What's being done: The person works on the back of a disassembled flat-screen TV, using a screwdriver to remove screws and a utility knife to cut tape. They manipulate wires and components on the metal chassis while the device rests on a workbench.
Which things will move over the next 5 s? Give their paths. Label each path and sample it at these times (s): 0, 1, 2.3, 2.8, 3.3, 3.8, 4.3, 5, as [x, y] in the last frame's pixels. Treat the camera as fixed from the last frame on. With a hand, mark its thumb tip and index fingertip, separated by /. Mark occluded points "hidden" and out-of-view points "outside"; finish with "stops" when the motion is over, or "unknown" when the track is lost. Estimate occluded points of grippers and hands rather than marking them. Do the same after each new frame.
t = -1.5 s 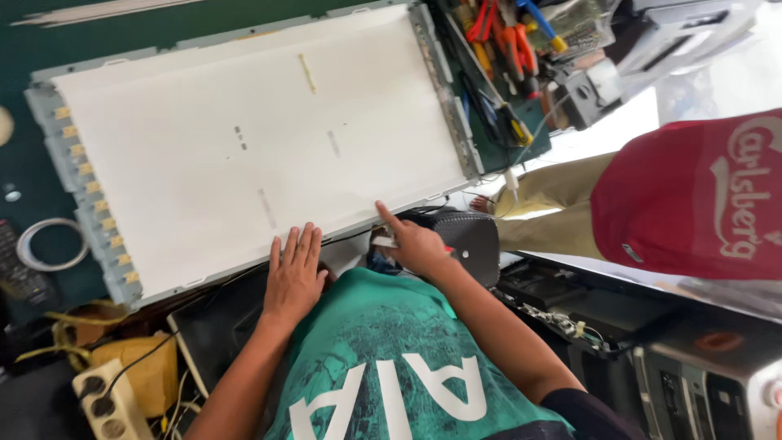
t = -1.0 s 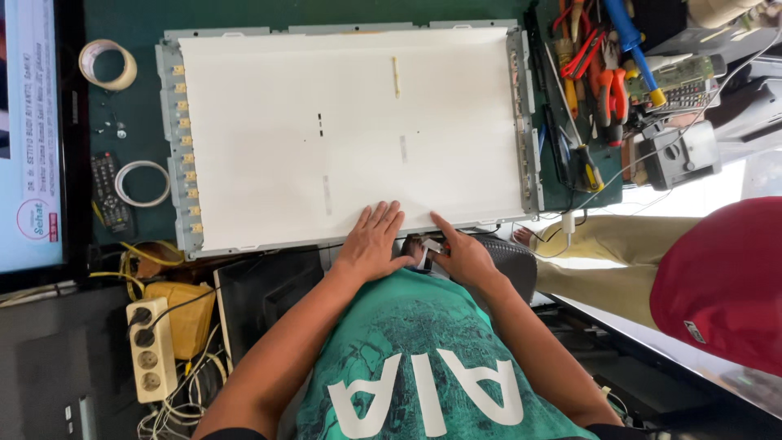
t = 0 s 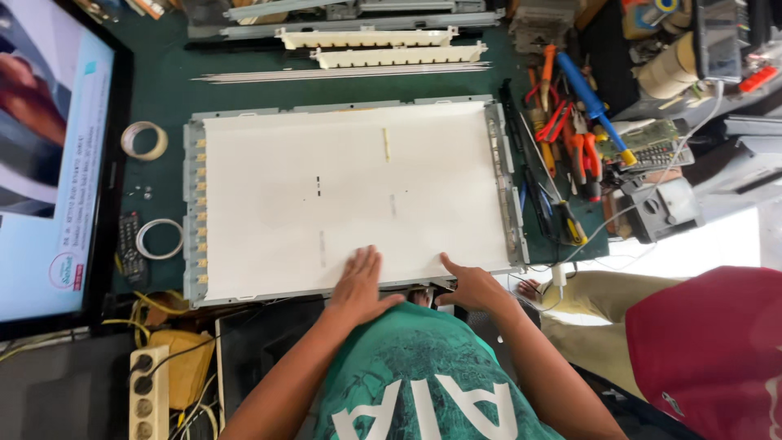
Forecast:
red utility knife: [447, 287] [441, 289] [421, 290] [436, 290] [439, 285] [483, 316] [561, 219] [548, 192]
left hand: [404, 305]/[378, 262] [410, 306]/[392, 263] [402, 309]/[387, 263] [416, 309]/[387, 260] [367, 309]/[349, 268] [342, 300]/[342, 285] [306, 301]/[301, 288] [360, 305]/[357, 274]
right hand: [434, 307]/[442, 260] [430, 310]/[442, 260] [405, 313]/[413, 258] [418, 316]/[427, 262] [420, 312]/[427, 261] [432, 301]/[441, 260] [557, 204]/[566, 199] [393, 300]/[389, 257]

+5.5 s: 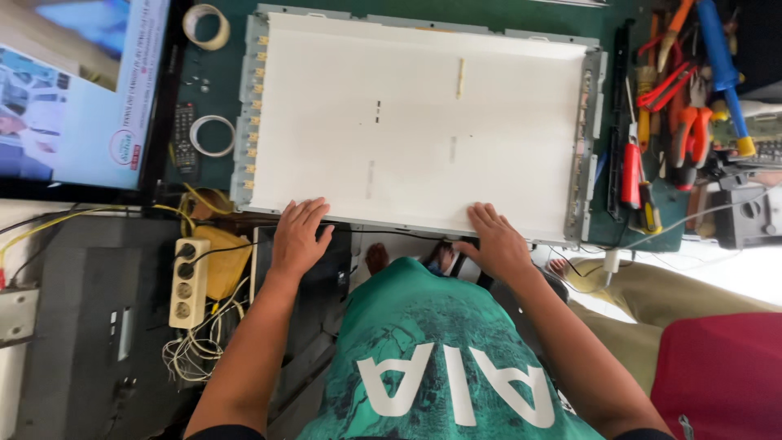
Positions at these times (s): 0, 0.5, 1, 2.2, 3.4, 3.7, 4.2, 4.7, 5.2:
left hand: [335, 235]/[331, 214] [311, 222]/[309, 216] [315, 222]/[312, 215] [322, 215]/[330, 203] [363, 255]/[368, 225] [327, 240]/[321, 220] [341, 229]/[341, 230] [350, 218]/[346, 225] [366, 224]/[364, 231]
right hand: [455, 251]/[469, 215] [490, 248]/[490, 238] [489, 236]/[484, 229] [495, 236]/[488, 227] [465, 258]/[472, 235] [533, 246]/[543, 232] [579, 185]/[597, 172] [578, 148]/[597, 136] [499, 58]/[508, 28]

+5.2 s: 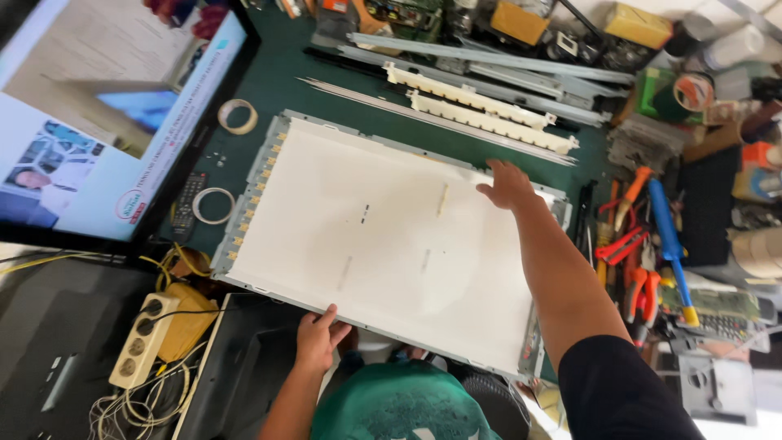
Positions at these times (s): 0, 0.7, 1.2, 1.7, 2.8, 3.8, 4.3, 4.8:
grey metal TV chassis with white lining: [391, 242] [410, 228] [406, 181] [385, 203] [358, 198] [325, 281] [355, 266] [371, 258]
left hand: [333, 310]/[330, 315] [336, 309]/[333, 301] [345, 247]/[346, 247] [354, 205]/[363, 202] [322, 188]/[340, 197] [328, 362]/[361, 362] unknown
right hand: [477, 187]/[489, 164] [491, 142]/[517, 152] [562, 132]/[597, 147] [532, 354]/[581, 352] [470, 287]/[511, 282] outside/[424, 411] [585, 317]/[591, 317] [565, 310]/[575, 313]

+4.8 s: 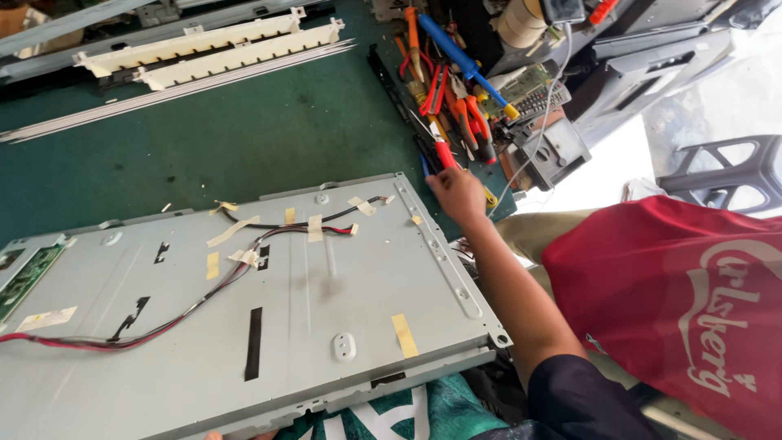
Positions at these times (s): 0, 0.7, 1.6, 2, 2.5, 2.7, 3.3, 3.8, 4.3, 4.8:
grey metal TV chassis with white lining: [208, 306] [180, 356] [166, 372] [161, 378] [170, 372] [163, 371] [168, 368] [162, 372] [174, 364] [171, 365]
left hand: [224, 421]/[219, 377] [245, 439]/[271, 399] [249, 438]/[272, 397] [252, 433]/outside [256, 429]/outside [248, 436]/[274, 411] [256, 427]/outside [249, 434]/outside [255, 435]/[277, 437] outside
right hand: [434, 188]/[443, 184] [286, 372]/[266, 368] [277, 379]/[272, 381] [266, 373]/[256, 393] [260, 393]/[261, 397] [283, 380]/[280, 380] [266, 378]/[265, 380] [268, 375]/[267, 373] [303, 285]/[306, 276] [353, 229]/[364, 227]

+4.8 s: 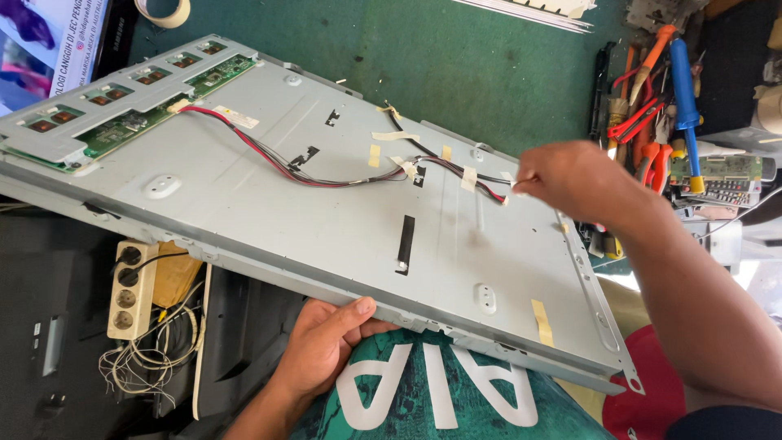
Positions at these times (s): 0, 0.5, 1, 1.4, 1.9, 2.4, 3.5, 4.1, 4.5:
grey metal TV chassis with white lining: [342, 205] [340, 205] [337, 205] [337, 205] [337, 205] [339, 203] [364, 199] [371, 187] [357, 201]
red utility knife: [611, 152] [611, 152] [611, 152] [611, 152] [611, 152] [611, 152] [611, 152] [611, 152] [623, 195]
left hand: [372, 307]/[371, 340] [375, 304]/[345, 349] [378, 303]/[378, 330] [379, 305]/[400, 303] [380, 304]/[340, 345] [381, 304]/[409, 310] [362, 306]/[383, 290] [360, 283]/[357, 253] [374, 298]/[393, 280]
right hand: [520, 191]/[527, 195] [556, 170]/[557, 171] [395, 268]/[411, 266] [408, 265]/[425, 266] [428, 252]/[433, 267] [412, 264]/[425, 269] [606, 187]/[605, 181] [632, 198]/[632, 193] [603, 184]/[618, 181]

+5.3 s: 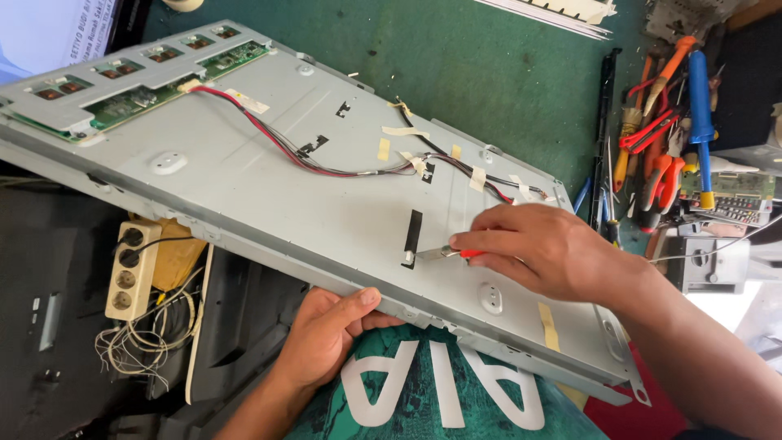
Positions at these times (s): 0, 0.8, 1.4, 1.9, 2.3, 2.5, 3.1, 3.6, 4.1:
red utility knife: [467, 253] [458, 219] [462, 199] [465, 194] [466, 196] [455, 183] [429, 149] [436, 145] [447, 133]
left hand: [377, 298]/[364, 325] [370, 302]/[391, 320] [364, 302]/[391, 295] [362, 300]/[389, 288] [368, 301]/[384, 317] [373, 300]/[400, 305] [377, 306]/[368, 346] [374, 305]/[400, 311] [368, 311]/[392, 306]
right hand: [481, 265]/[458, 247] [461, 238]/[437, 231] [459, 219]/[437, 215] [458, 214]/[438, 209] [458, 222]/[437, 213] [445, 224]/[419, 227] [423, 224]/[413, 241] [423, 220]/[414, 239] [428, 196]/[421, 210]

